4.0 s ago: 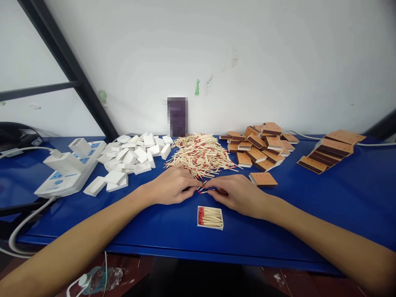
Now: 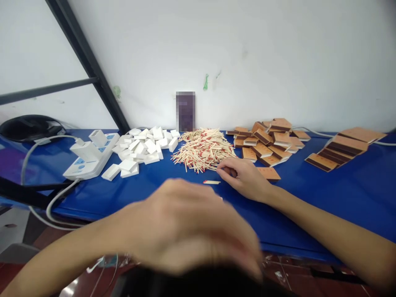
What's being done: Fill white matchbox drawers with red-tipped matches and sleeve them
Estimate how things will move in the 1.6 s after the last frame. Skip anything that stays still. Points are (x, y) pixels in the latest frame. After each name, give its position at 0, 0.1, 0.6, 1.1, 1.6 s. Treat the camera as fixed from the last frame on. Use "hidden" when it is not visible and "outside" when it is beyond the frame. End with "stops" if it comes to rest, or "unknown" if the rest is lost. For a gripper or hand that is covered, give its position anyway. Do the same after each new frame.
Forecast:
red-tipped match: hidden hidden (214, 170) (213, 171) (212, 178)

